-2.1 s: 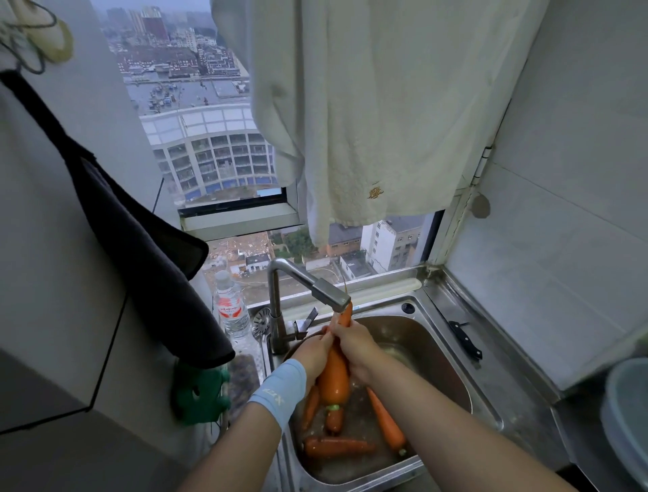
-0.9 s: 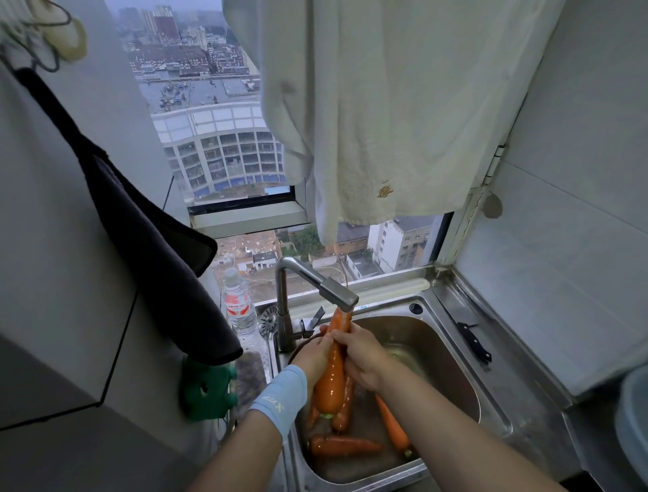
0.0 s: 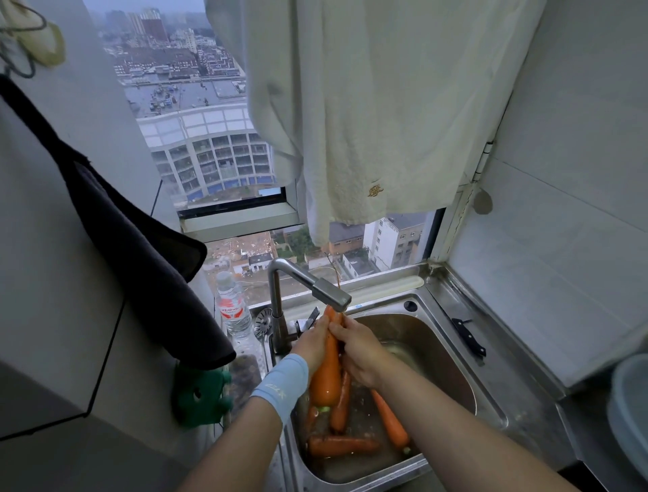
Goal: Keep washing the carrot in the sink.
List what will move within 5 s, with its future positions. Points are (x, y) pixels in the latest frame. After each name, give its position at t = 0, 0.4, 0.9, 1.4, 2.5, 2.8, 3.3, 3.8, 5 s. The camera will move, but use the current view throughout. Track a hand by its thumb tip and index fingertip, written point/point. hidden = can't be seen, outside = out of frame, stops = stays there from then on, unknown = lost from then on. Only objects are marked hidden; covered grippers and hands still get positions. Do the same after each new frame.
large orange carrot with a thin root tail: (328, 361) (330, 359) (333, 356) (336, 357) (337, 348) (337, 348) (321, 346) (339, 361) (368, 354)
left hand: (328, 308)/(336, 333) (327, 311)/(334, 324) (327, 315)/(338, 323) (328, 313)/(335, 317) (332, 325)/(342, 315) (336, 340)/(344, 325) (312, 328)/(323, 327) (321, 319)/(314, 311) (326, 310)/(340, 319)
right hand: (331, 323)/(323, 318) (330, 315)/(330, 317) (337, 316)/(336, 316) (342, 317)/(338, 315) (334, 316)/(329, 307) (339, 312)/(330, 315) (314, 325)/(318, 314) (320, 347)/(324, 337) (335, 330)/(348, 354)

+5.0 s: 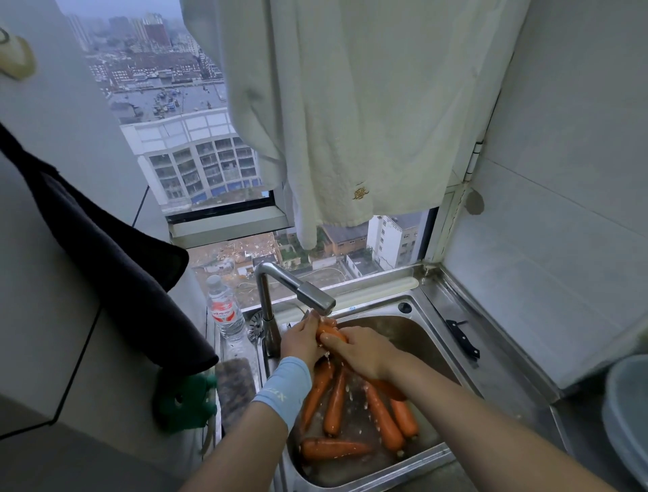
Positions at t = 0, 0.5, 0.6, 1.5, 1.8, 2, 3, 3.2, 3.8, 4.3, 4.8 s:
large orange carrot with a thin root tail: (354, 357) (334, 339) (337, 337) (354, 365) (355, 369) (353, 369) (360, 369) (363, 369) (369, 369) (366, 377) (367, 376)
left hand: (314, 313)/(328, 321) (316, 310)/(316, 318) (319, 313)/(325, 315) (315, 313)/(326, 318) (321, 322)/(327, 318) (316, 316)/(328, 317) (321, 314)/(328, 325) (329, 321)/(338, 324) (332, 319)/(340, 325) (325, 321)/(336, 323) (326, 324)/(327, 325)
right hand: (320, 333)/(335, 357) (322, 349)/(329, 335) (327, 351)/(335, 341) (319, 310)/(325, 354) (326, 311)/(324, 359) (325, 315)/(320, 351) (336, 307)/(327, 346) (337, 304)/(323, 338) (339, 308)/(332, 341) (333, 307)/(324, 338) (334, 309)/(330, 345)

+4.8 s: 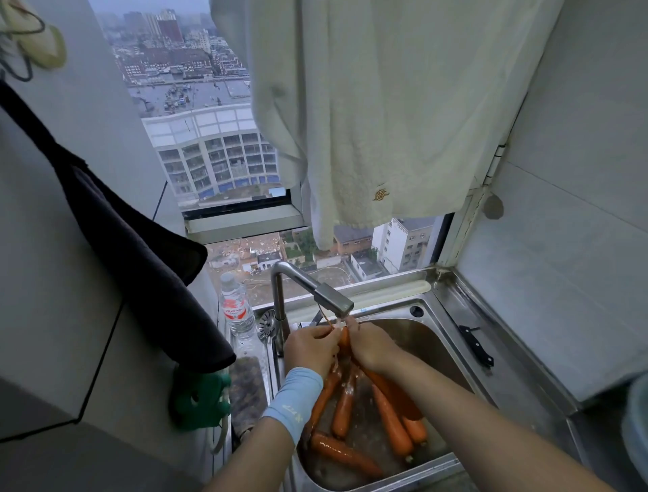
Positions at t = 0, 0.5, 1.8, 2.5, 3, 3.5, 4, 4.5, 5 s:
large orange carrot with a thin root tail: (383, 381) (384, 389) (372, 387) (366, 373) (362, 372) (358, 377) (358, 372) (355, 372) (370, 370)
left hand: (341, 327)/(343, 328) (337, 329)/(339, 337) (344, 322)/(351, 329) (337, 324)/(345, 321) (331, 322)/(337, 316) (326, 331)/(333, 325) (329, 315)/(334, 314) (330, 317)/(330, 314) (344, 326)/(349, 326)
right hand: (350, 312)/(344, 348) (349, 317)/(341, 342) (347, 312)/(337, 348) (341, 311)/(335, 350) (335, 327)/(326, 340) (334, 323)/(325, 354) (333, 319)/(325, 345) (339, 317)/(331, 361) (346, 325)/(342, 357)

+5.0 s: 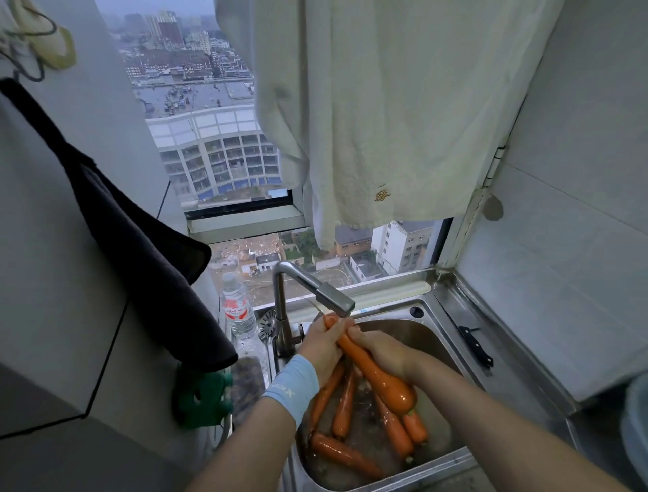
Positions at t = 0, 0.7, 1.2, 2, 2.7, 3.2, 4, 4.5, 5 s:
large orange carrot with a thin root tail: (371, 369) (367, 368) (365, 368) (364, 356) (347, 348) (333, 329) (350, 352) (342, 350) (336, 351)
left hand: (345, 325)/(350, 325) (343, 321)/(350, 326) (334, 321)/(332, 315) (329, 314)/(335, 319) (325, 308)/(327, 317) (325, 307)/(327, 314) (331, 316)/(339, 324) (333, 320)/(330, 317) (329, 322)/(327, 316)
right hand: (347, 324)/(343, 356) (350, 334)/(344, 357) (341, 342)/(343, 358) (351, 371)/(348, 362) (344, 375)/(345, 355) (338, 362)/(339, 361) (333, 354)/(338, 359) (332, 325)/(333, 349) (338, 326)/(324, 345)

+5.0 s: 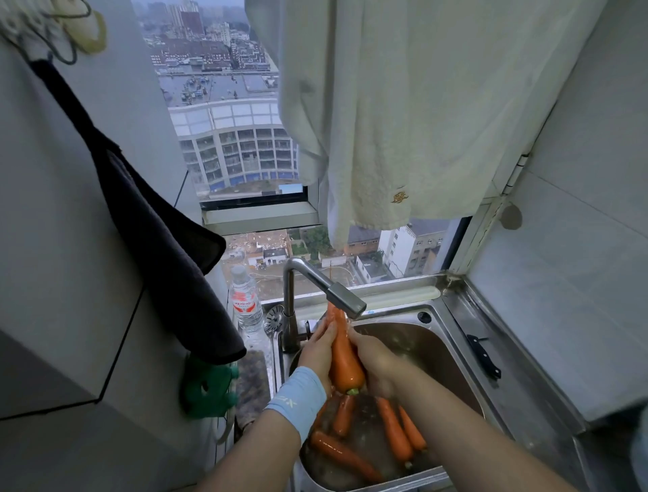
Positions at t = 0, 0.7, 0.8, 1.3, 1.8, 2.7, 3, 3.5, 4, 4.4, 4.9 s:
large orange carrot with a thin root tail: (343, 351) (342, 355) (347, 350) (344, 346) (334, 364) (347, 372) (343, 362) (356, 350) (351, 354) (372, 358) (365, 366)
left hand: (337, 322)/(336, 316) (331, 324)/(315, 321) (332, 325)/(318, 321) (352, 320)/(354, 337) (335, 316)/(344, 329) (347, 333)/(355, 348) (349, 347)/(349, 336) (352, 338)/(351, 359) (339, 345)/(338, 350) (328, 324)/(309, 336) (323, 321)/(335, 325)
right hand: (347, 326)/(332, 345) (341, 352)/(331, 351) (349, 344)/(341, 338) (349, 322)/(349, 326) (339, 307)/(339, 312) (349, 318)/(339, 344) (335, 334)/(351, 309) (365, 335)/(348, 316) (368, 374)/(366, 351) (368, 363)/(368, 359) (354, 347)/(357, 369)

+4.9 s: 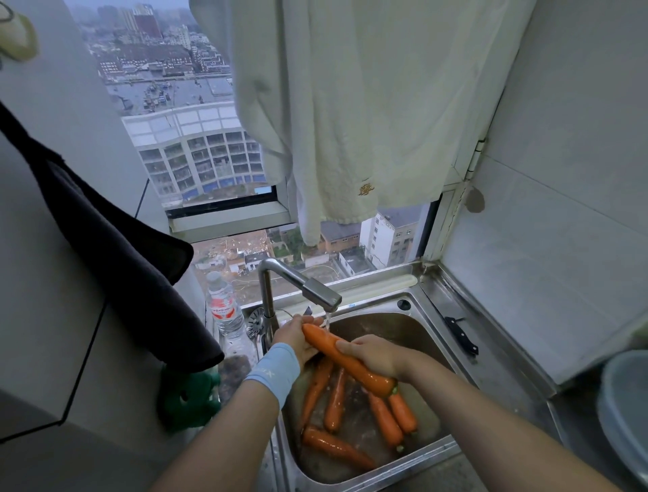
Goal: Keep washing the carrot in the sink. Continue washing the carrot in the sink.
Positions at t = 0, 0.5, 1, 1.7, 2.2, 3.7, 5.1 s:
large orange carrot with a thin root tail: (347, 358) (331, 341) (315, 326) (324, 339) (321, 336) (326, 328) (416, 377)
left hand: (303, 319)/(315, 321) (330, 333)/(329, 341) (321, 330)/(318, 322) (321, 325)/(320, 333) (323, 323)/(330, 336) (328, 322)/(325, 318) (370, 389)/(374, 396)
right hand: (334, 340)/(340, 361) (324, 340)/(322, 344) (322, 320)/(312, 331) (325, 335)/(320, 350) (325, 319)/(322, 348) (332, 316)/(320, 344) (410, 378)/(417, 392)

